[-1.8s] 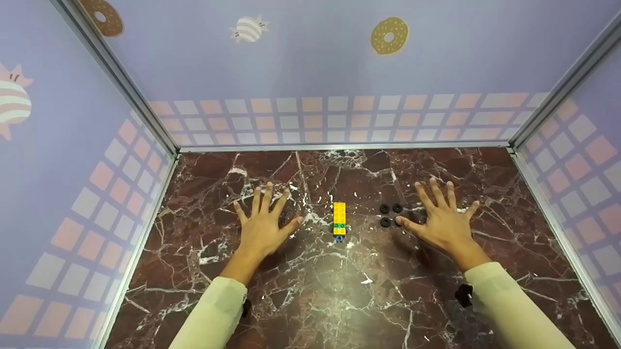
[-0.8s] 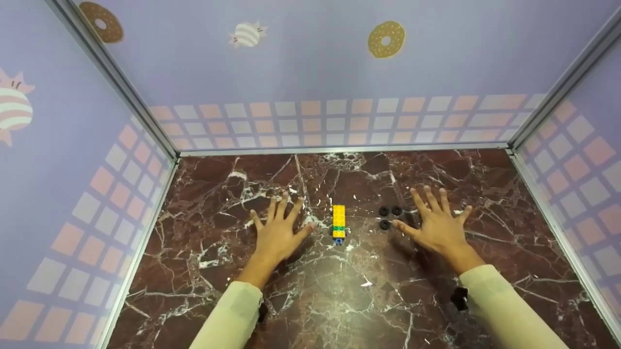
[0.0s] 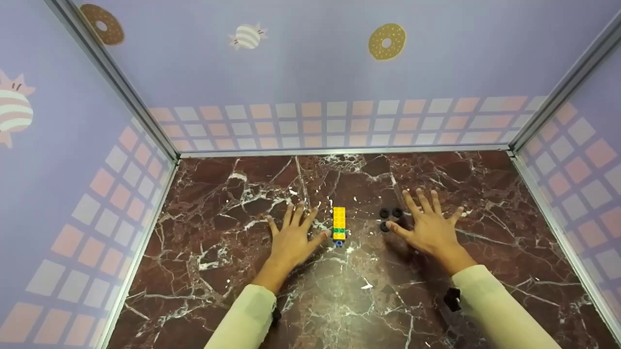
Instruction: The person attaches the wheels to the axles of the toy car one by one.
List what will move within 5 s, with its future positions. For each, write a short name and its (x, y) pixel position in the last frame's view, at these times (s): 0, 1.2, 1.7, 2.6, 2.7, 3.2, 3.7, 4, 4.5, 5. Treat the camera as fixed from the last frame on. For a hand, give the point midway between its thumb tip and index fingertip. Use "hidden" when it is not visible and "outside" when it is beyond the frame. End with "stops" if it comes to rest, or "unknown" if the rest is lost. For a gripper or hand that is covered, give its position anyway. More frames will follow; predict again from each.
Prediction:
left hand: (319, 215) (336, 221) (336, 221) (332, 221) (332, 221) (333, 221) (337, 215) (342, 217) stops
right hand: (393, 202) (389, 205) (386, 208) (387, 213) (388, 213) (389, 213) (391, 214) stops

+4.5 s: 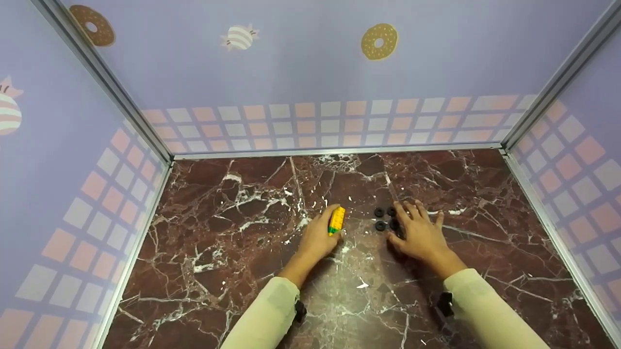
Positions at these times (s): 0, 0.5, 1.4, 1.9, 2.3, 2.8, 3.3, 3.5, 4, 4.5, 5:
right hand: (389, 214) (390, 214) (389, 214) (382, 217) (376, 220) (374, 222) (373, 222) (374, 221) (376, 220) (375, 216) (370, 213)

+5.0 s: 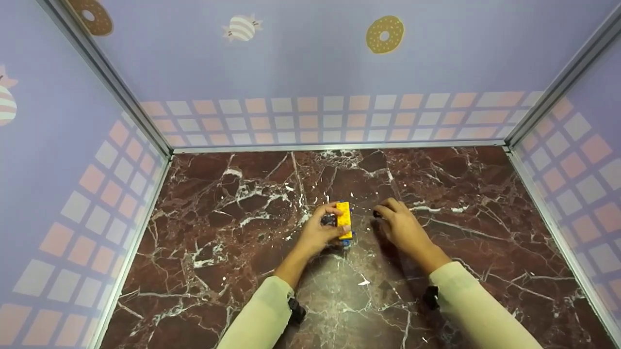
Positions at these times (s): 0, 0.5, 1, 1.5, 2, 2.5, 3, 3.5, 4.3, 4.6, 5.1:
small black toy wheel: (376, 213) (371, 211) (366, 210) (363, 208) (360, 208) stops
right hand: (372, 210) (364, 207) (359, 206) (357, 204) stops

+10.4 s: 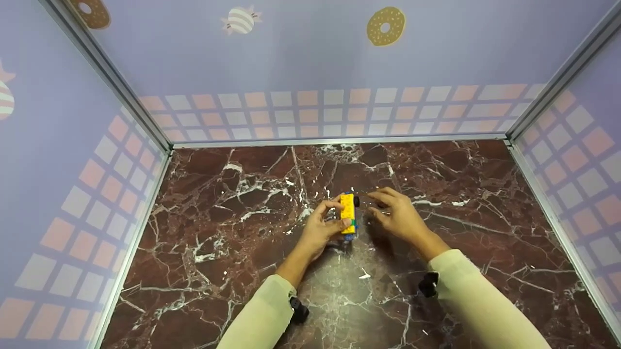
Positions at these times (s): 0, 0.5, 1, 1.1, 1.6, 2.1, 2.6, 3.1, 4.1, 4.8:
small black toy wheel: hidden (397, 214) (397, 214) (397, 214) (396, 215) (397, 216) (396, 215) (390, 211) (372, 214) (362, 220)
right hand: (365, 199) (379, 203) (388, 209) (389, 210) (390, 211) (391, 211) (389, 211) (382, 209) (364, 208) (355, 215)

